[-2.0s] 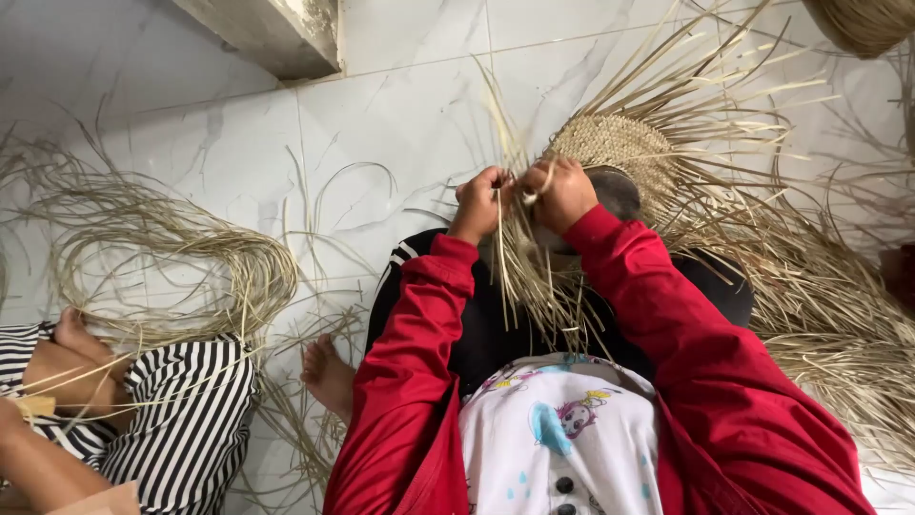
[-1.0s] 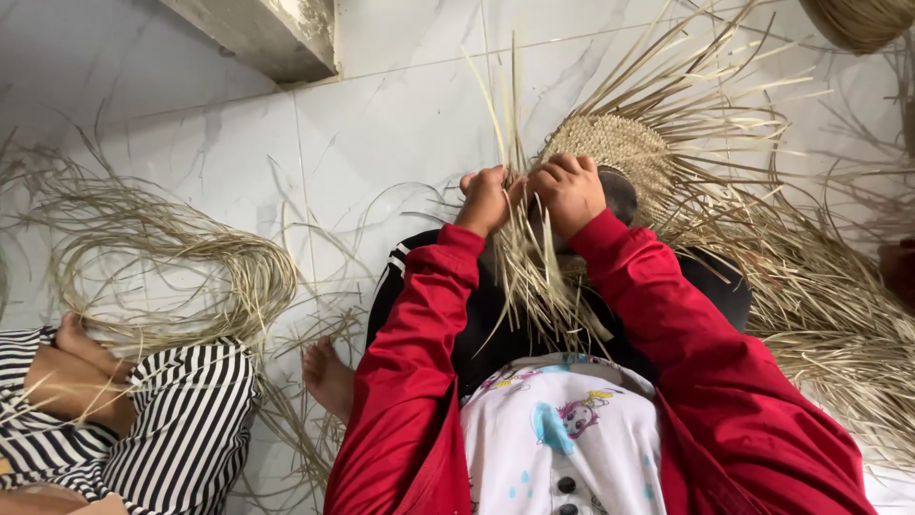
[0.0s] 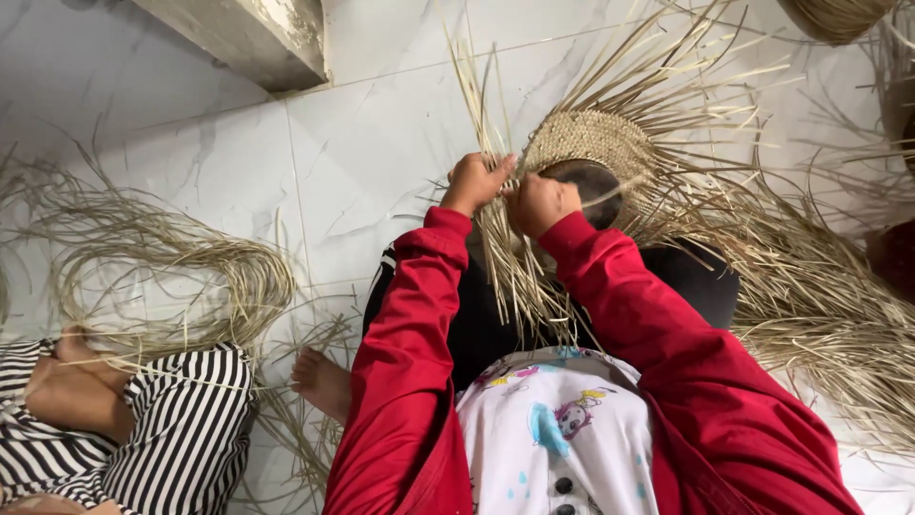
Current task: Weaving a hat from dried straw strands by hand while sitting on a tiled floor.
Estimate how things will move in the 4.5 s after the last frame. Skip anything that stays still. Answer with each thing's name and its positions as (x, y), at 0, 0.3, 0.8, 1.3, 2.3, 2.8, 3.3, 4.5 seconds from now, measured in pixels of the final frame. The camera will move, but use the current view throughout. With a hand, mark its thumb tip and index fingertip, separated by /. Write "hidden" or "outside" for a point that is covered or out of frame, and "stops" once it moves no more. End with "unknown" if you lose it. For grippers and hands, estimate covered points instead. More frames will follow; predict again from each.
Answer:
left hand: (521, 160)/(501, 176) (522, 174)/(504, 177) (522, 173)/(489, 169) (509, 162)/(482, 164) (477, 188)/(480, 182) (482, 189)/(482, 183) (482, 183)/(482, 187) (488, 180)/(483, 177)
right hand: (508, 194)/(530, 205) (520, 226)/(525, 227) (561, 339)/(564, 343) (599, 246)/(604, 254) (505, 179)/(509, 180) (486, 181)/(489, 181) (502, 187)/(507, 177) (491, 166)/(495, 166)

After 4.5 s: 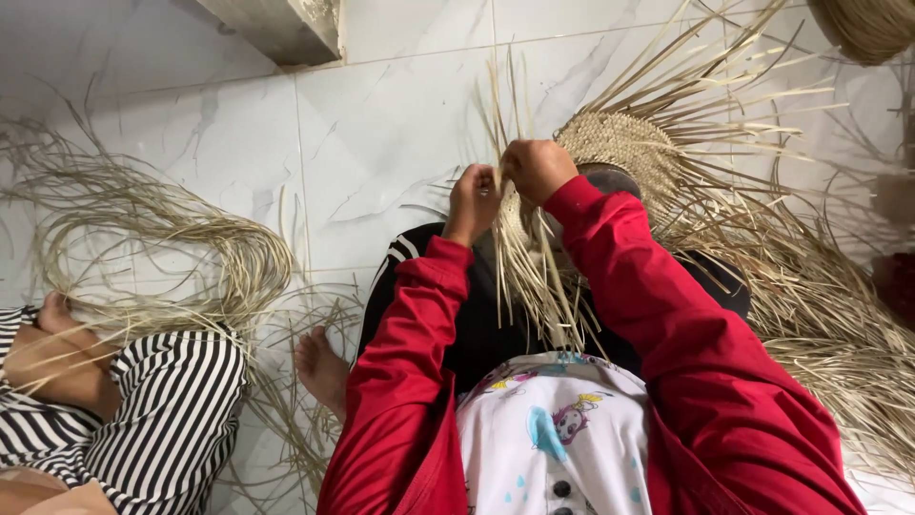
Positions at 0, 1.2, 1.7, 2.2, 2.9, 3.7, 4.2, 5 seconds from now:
left hand: (504, 177)/(499, 174) (512, 182)/(505, 188) (508, 178)/(502, 188) (511, 158)/(499, 184) (528, 198)/(504, 204) (540, 200)/(528, 185) (537, 203)/(502, 184) (491, 194)/(491, 190)
right hand: (507, 164)/(511, 163) (518, 214)/(519, 213) (527, 342)/(535, 342) (656, 265)/(633, 262) (720, 135)/(736, 154) (534, 195)/(533, 186) (484, 254)/(480, 252) (507, 177)/(508, 175)

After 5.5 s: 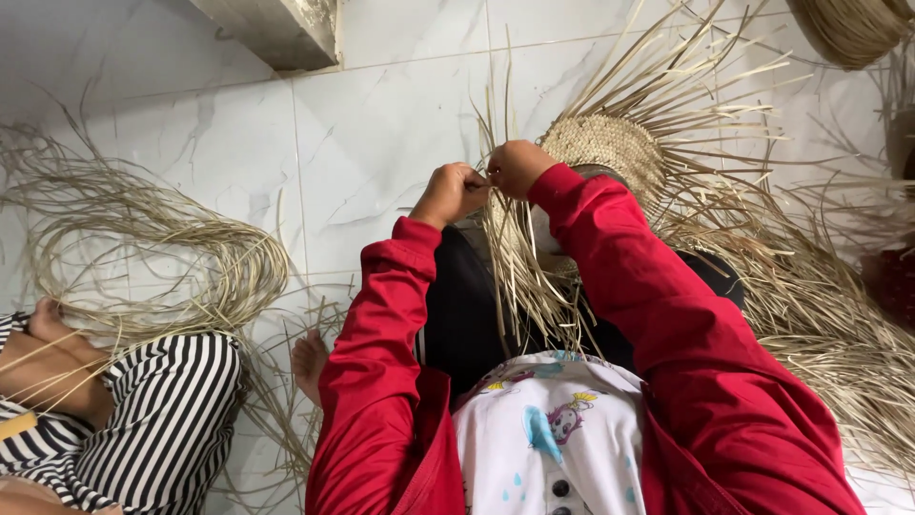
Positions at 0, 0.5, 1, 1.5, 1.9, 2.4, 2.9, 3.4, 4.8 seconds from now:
right hand: (490, 177)/(490, 176) (501, 158)/(507, 156) (506, 179)/(509, 175) (511, 178)/(508, 176) (497, 185)/(495, 186) (502, 199)/(499, 201) (521, 205)/(487, 183) (492, 197)/(503, 182) (499, 202)/(500, 200)

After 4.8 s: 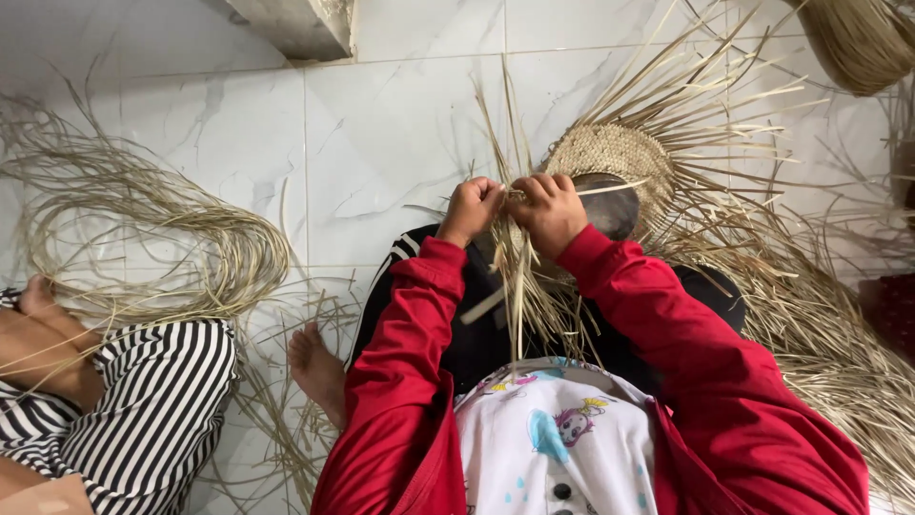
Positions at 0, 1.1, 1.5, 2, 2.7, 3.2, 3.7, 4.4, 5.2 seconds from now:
left hand: (504, 189)/(502, 200) (511, 190)/(509, 199) (505, 198)/(508, 200) (505, 195)/(502, 202) (506, 191)/(504, 191) (506, 192)/(503, 195) (512, 193)/(508, 196) (518, 194)/(512, 201) (523, 201)/(520, 199)
right hand: (511, 207)/(512, 206) (516, 199)/(523, 198) (512, 182)/(519, 183) (578, 70)/(569, 64) (511, 192)/(519, 186) (511, 205)/(513, 205) (519, 192)/(522, 186) (516, 203)/(528, 199) (534, 183)/(537, 178)

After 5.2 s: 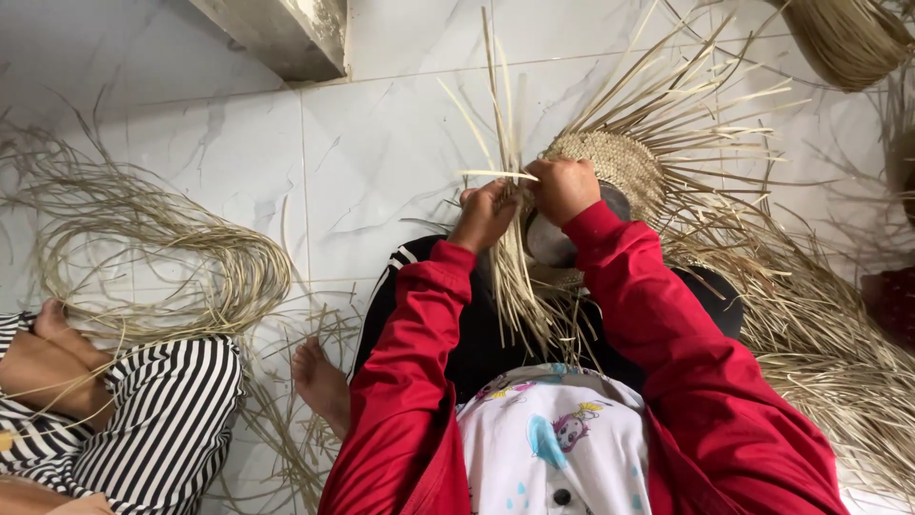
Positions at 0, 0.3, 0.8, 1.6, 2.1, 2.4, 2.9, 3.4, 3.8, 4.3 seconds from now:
left hand: (519, 203)/(517, 201) (523, 205)/(522, 204) (523, 201)/(517, 203) (522, 204)/(512, 202) (521, 203)/(513, 204) (530, 205)/(522, 209) (539, 206)/(509, 194) (530, 205)/(502, 190) (527, 200)/(509, 197) (487, 204)/(486, 205)
right hand: (530, 185)/(533, 179) (531, 191)/(532, 183) (523, 214)/(541, 202) (530, 196)/(534, 186) (522, 212)/(529, 207) (532, 187)/(533, 183) (533, 199)/(529, 186) (481, 263)/(478, 266) (483, 281)/(473, 269) (509, 205)/(500, 205)

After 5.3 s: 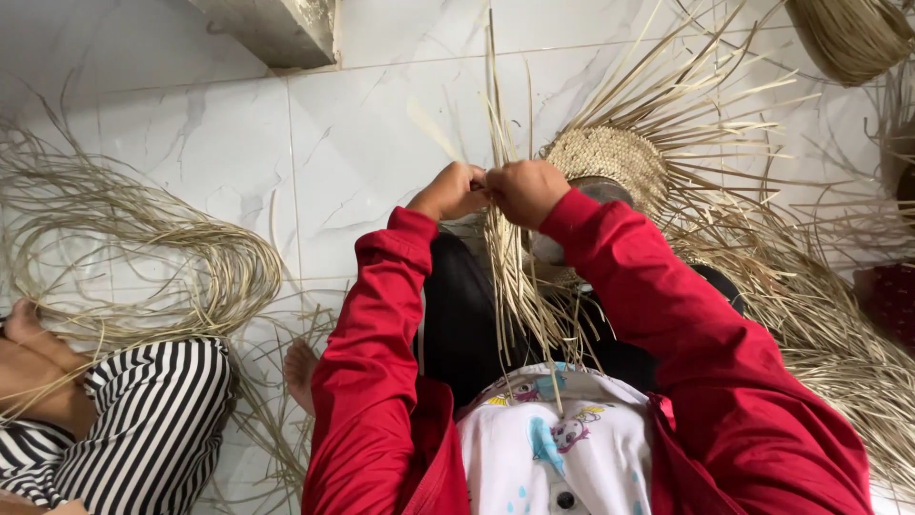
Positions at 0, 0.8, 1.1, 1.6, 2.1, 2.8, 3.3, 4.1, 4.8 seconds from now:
right hand: (498, 188)/(500, 194) (487, 167)/(493, 162) (516, 188)/(518, 180) (501, 195)/(509, 194) (499, 183)/(510, 183) (498, 185)/(510, 183) (500, 174)/(505, 173) (509, 184)/(517, 172) (513, 192)/(520, 185)

